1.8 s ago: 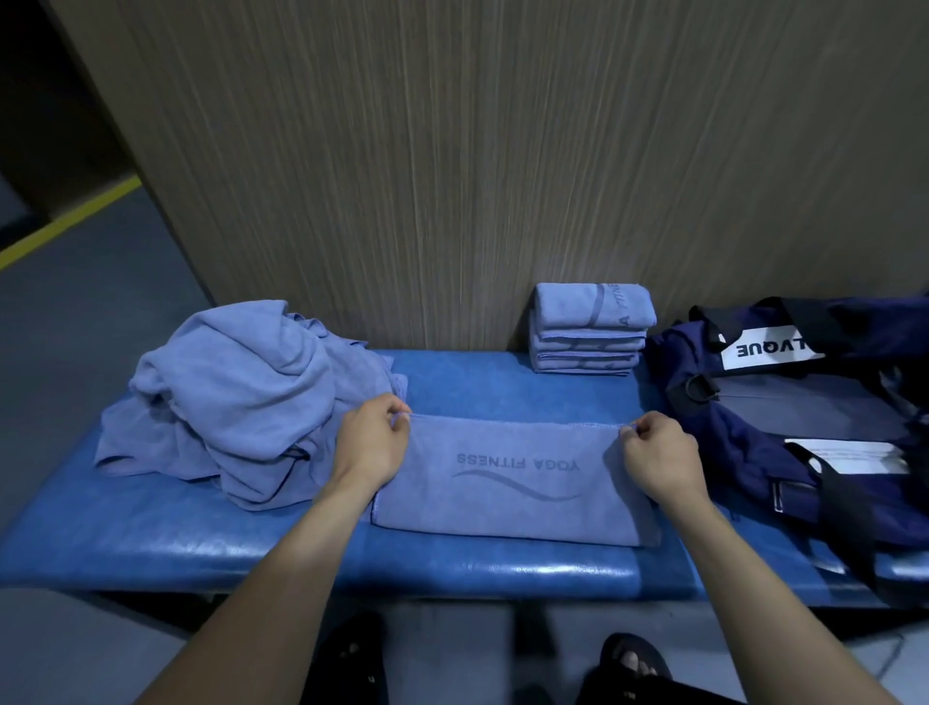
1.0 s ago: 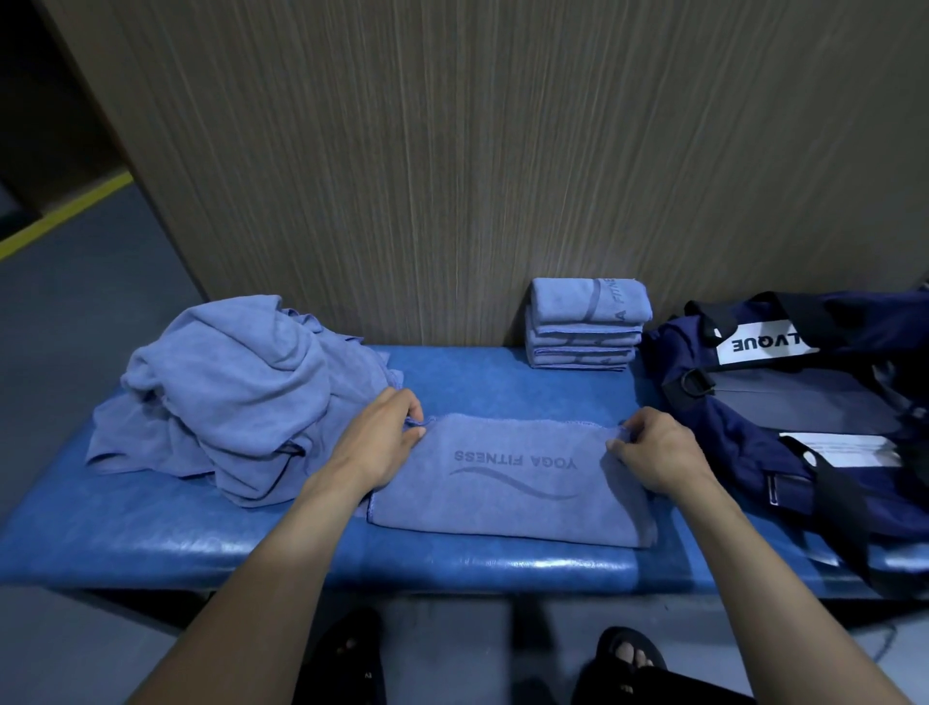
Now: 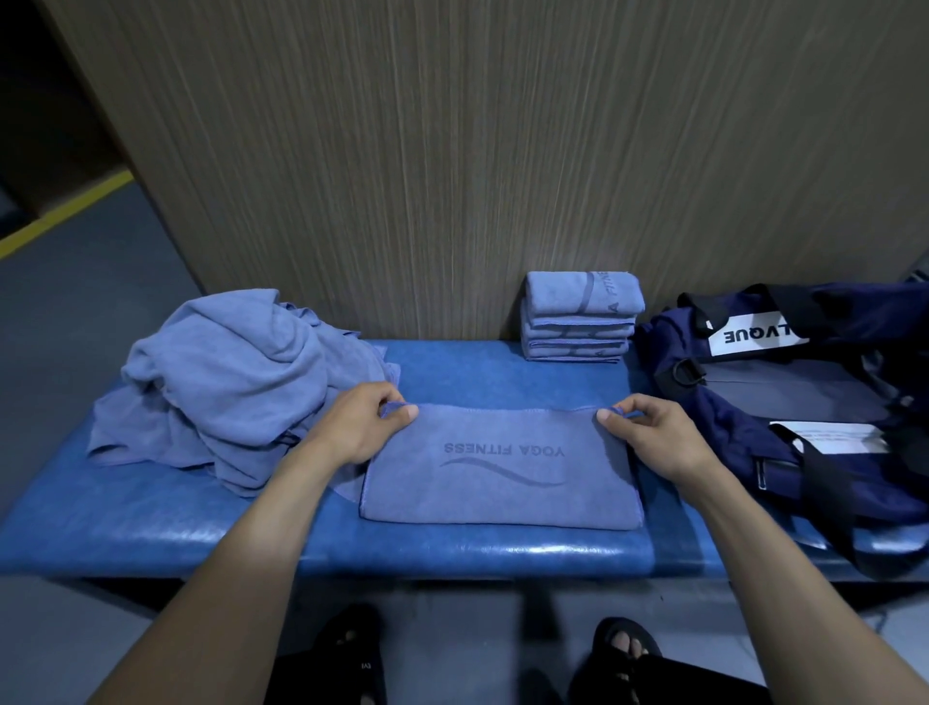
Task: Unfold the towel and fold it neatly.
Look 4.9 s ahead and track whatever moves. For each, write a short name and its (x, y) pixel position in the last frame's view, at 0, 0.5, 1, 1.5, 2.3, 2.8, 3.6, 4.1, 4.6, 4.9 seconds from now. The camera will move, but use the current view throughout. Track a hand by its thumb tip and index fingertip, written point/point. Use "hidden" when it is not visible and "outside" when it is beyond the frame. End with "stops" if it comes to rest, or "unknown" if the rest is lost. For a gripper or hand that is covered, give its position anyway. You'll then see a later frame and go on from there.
blue towel with Yoga Fitness print: (502, 465) (505, 460) (502, 465) (504, 461) (522, 437) (481, 419) (440, 430) (445, 425) (453, 447) (456, 446)
left hand: (413, 406)/(393, 421) (453, 408)/(455, 380) (421, 446)/(425, 419) (403, 504)/(423, 465) (409, 478)/(423, 465) (428, 518)/(431, 528) (426, 496)/(440, 503) (422, 487)/(443, 504) (410, 516)/(391, 485) (442, 577)/(447, 511)
right hand: (597, 413)/(612, 427) (576, 404)/(587, 383) (586, 461)/(588, 412) (621, 532)/(591, 492) (643, 405)/(642, 426) (464, 272)/(486, 277) (457, 501)/(471, 450) (491, 506)/(479, 469) (517, 532)/(509, 525) (528, 532)/(525, 525)

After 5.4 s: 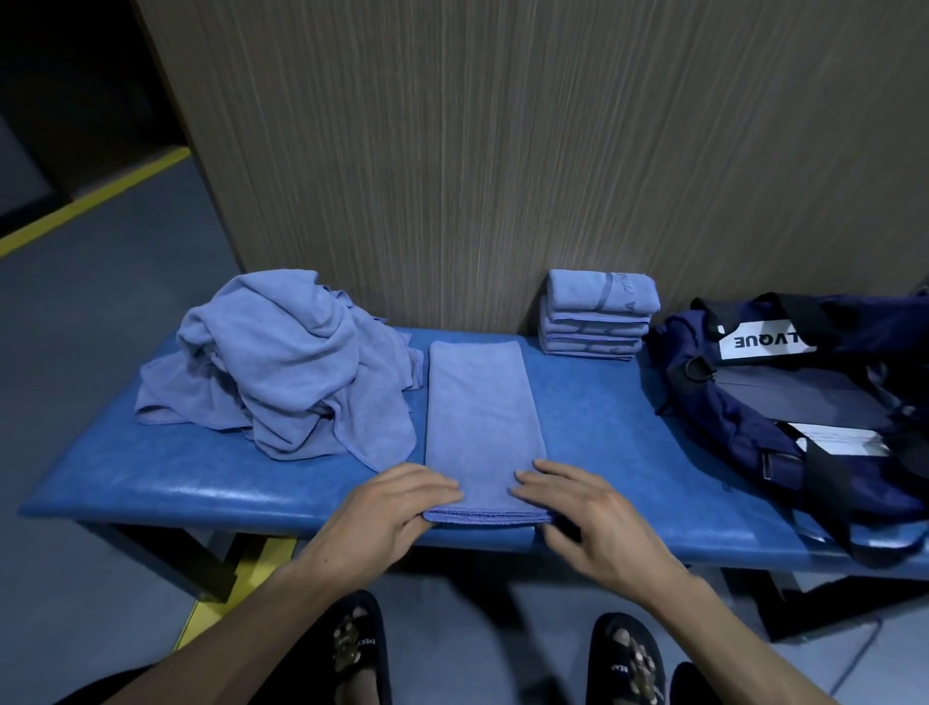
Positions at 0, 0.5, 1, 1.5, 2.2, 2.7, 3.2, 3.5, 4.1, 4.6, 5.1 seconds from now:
left hand: (439, 507)/(459, 490) (444, 459)/(421, 486) (435, 438)/(406, 472) (438, 445)/(428, 439) (438, 461)/(450, 451) (442, 488)/(448, 452) (452, 484)/(440, 472) (447, 463)/(418, 478) (444, 434)/(424, 467) (473, 446)/(464, 411) (478, 491)/(484, 439)
right hand: (548, 525)/(515, 489) (536, 466)/(563, 494) (530, 447)/(547, 476) (531, 448)/(545, 460) (536, 445)/(547, 451) (512, 484)/(516, 471) (544, 485)/(525, 469) (542, 478)/(546, 482) (544, 442)/(547, 449) (545, 435)/(553, 450) (507, 494)/(505, 450)

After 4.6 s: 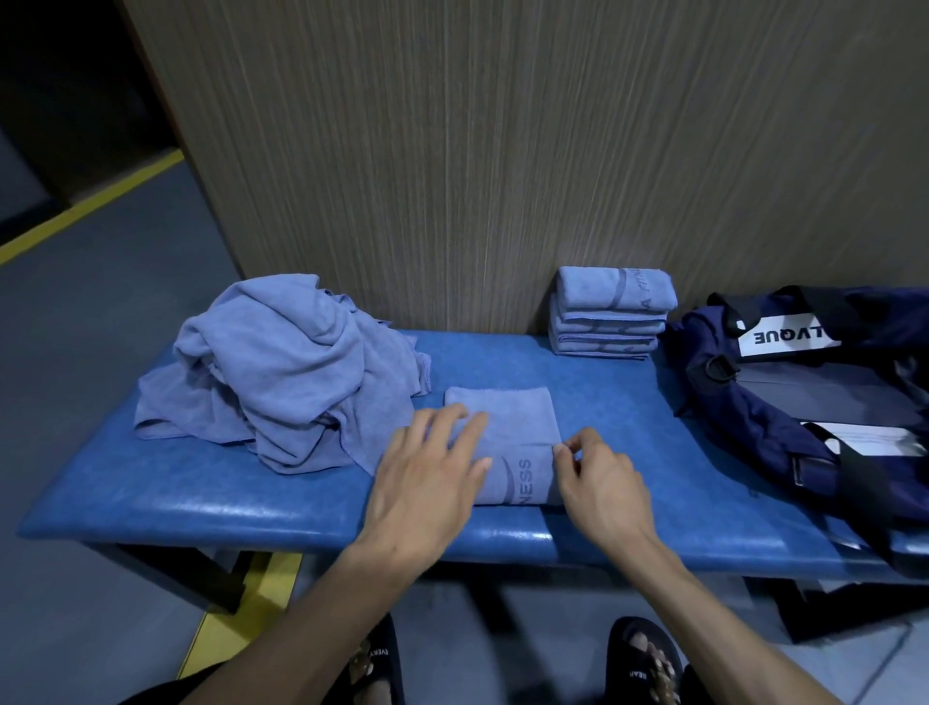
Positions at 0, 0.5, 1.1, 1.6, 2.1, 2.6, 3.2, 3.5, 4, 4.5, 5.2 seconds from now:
blue towel with Yoga Fitness print: (507, 448) (502, 434) (508, 457) (515, 465) (516, 453) (514, 451) (520, 448) (523, 448) (517, 453) (516, 466) (543, 376)
left hand: (487, 457)/(476, 419) (493, 503)/(497, 447) (446, 501)/(479, 457) (461, 485)/(473, 468) (466, 436)/(447, 466) (467, 413)/(448, 439) (469, 406)/(462, 424) (471, 406)/(459, 423) (510, 387)/(502, 385) (535, 392)/(523, 355) (526, 387)/(515, 381)
right hand: (561, 443)/(570, 458) (524, 506)/(520, 458) (561, 513)/(532, 471) (577, 501)/(554, 468) (573, 437)/(571, 453) (561, 421)/(573, 442) (559, 414)/(577, 438) (561, 416)/(561, 430) (559, 450)/(560, 453) (507, 437)/(490, 434) (550, 363)/(522, 369)

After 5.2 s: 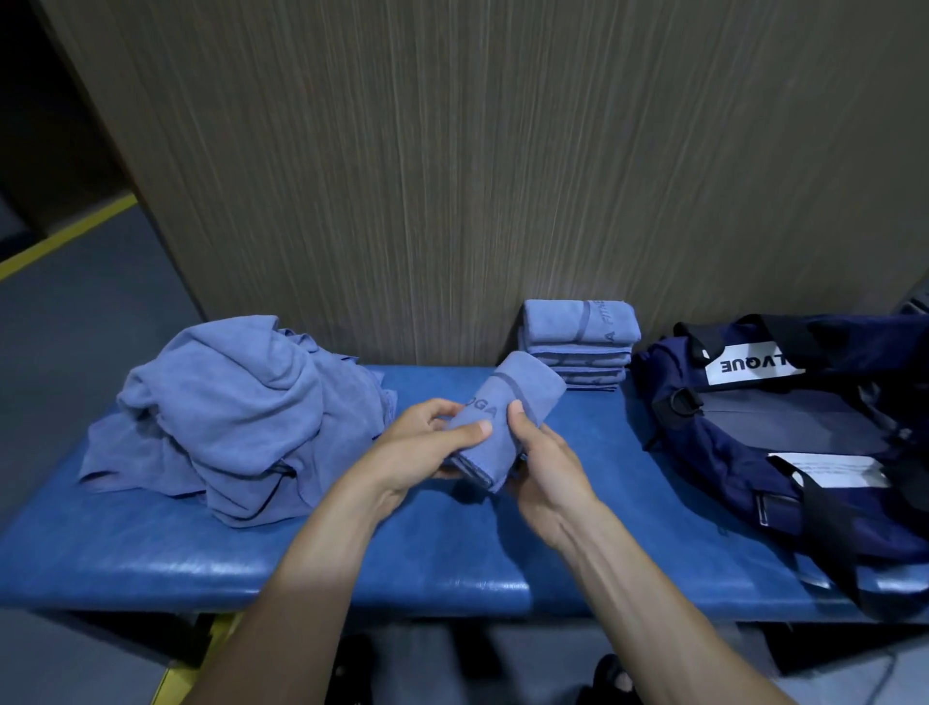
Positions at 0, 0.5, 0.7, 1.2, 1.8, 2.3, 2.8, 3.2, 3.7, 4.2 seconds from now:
blue towel with Yoga Fitness print: (504, 419) (492, 387) (493, 372) (475, 359) (467, 368) (463, 355) (467, 356) (474, 358) stops
left hand: (485, 431)/(477, 423) (479, 412)/(467, 381) (482, 416)/(469, 389) (465, 398)/(456, 374) (432, 371)/(423, 367) (430, 357)/(436, 341) (427, 359)/(429, 341) (437, 359)/(424, 333) (444, 398)/(458, 373) (442, 405)/(453, 381)
right hand: (510, 406)/(483, 411) (493, 381)/(473, 385) (477, 384)/(480, 378) (475, 357)/(470, 364) (484, 364)/(478, 375) (494, 367)/(481, 386) (499, 367)/(485, 388) (487, 358)/(487, 381) (471, 411)/(473, 366) (473, 404)/(474, 356)

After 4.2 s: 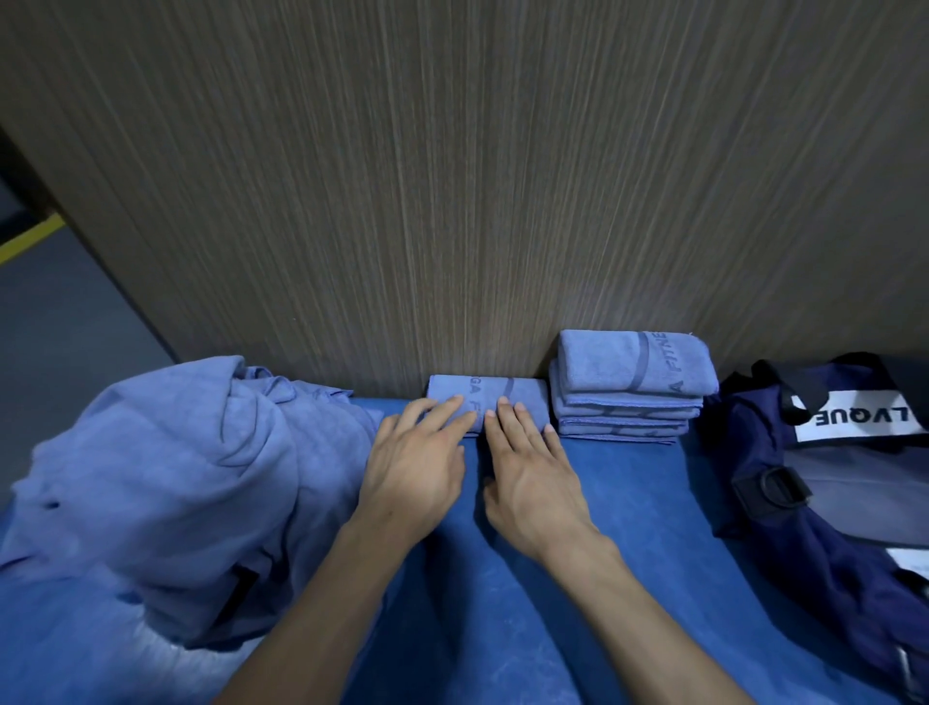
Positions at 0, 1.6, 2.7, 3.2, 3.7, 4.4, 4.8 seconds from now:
blue microfiber towel: (167, 459) (203, 467) (426, 684) (449, 581) (505, 580) outside (563, 624)
left hand: (453, 463)/(468, 429) (35, 477)/(2, 482) (407, 556)/(368, 594) (383, 478)/(388, 460) (365, 496)/(384, 512) (510, 571)/(526, 605) (392, 554)/(374, 601)
right hand: (493, 466)/(494, 399) (397, 605)/(391, 532) outside (611, 534)/(604, 539) (796, 453)/(794, 486) (484, 629)/(473, 597) (693, 476)/(669, 487)

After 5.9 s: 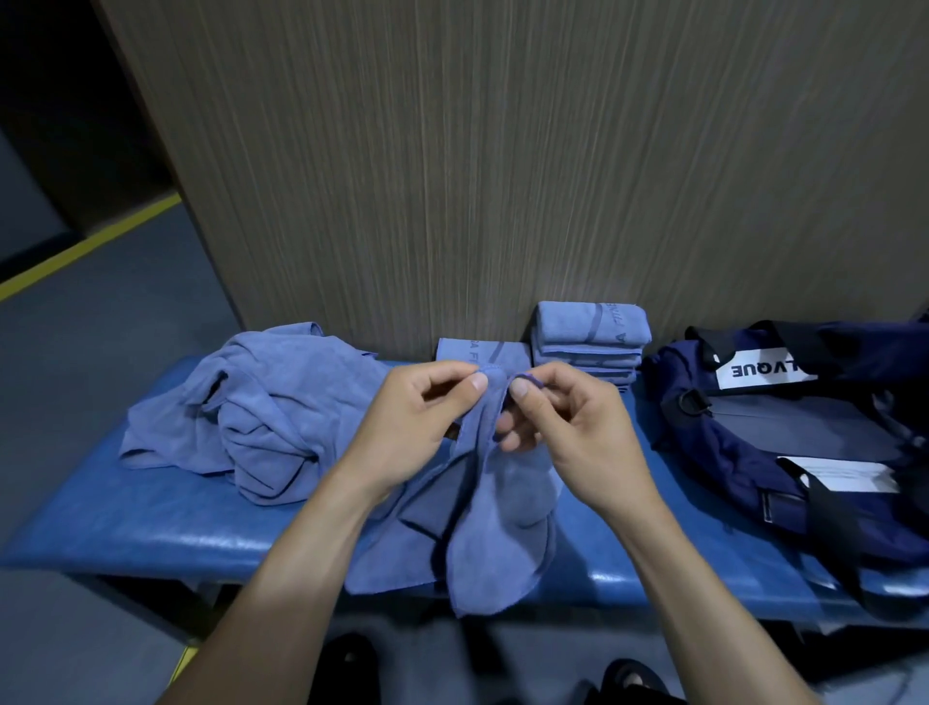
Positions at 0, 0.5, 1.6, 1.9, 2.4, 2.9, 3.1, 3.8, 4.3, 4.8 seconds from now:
blue microfiber towel: (479, 501) (485, 509) (553, 431) (547, 435) (539, 459) (540, 458) (542, 453) (511, 403) (543, 457) (511, 425)
left hand: (478, 378)/(493, 390) (488, 387)/(508, 399) (481, 451)/(472, 455) (459, 404)/(471, 387) (448, 414)/(444, 405) (437, 402)/(414, 410) (431, 382)/(407, 395) (372, 286)/(382, 284) (318, 241)/(329, 262) (255, 306)/(297, 305)
right hand: (518, 387)/(514, 402) (504, 401)/(528, 409) (605, 298)/(615, 299) (660, 289)/(667, 299) (658, 333)/(660, 346) (672, 332)/(675, 342) (681, 332)/(684, 340) (738, 332)/(739, 337) (796, 263)/(805, 278) (845, 326)/(856, 346)

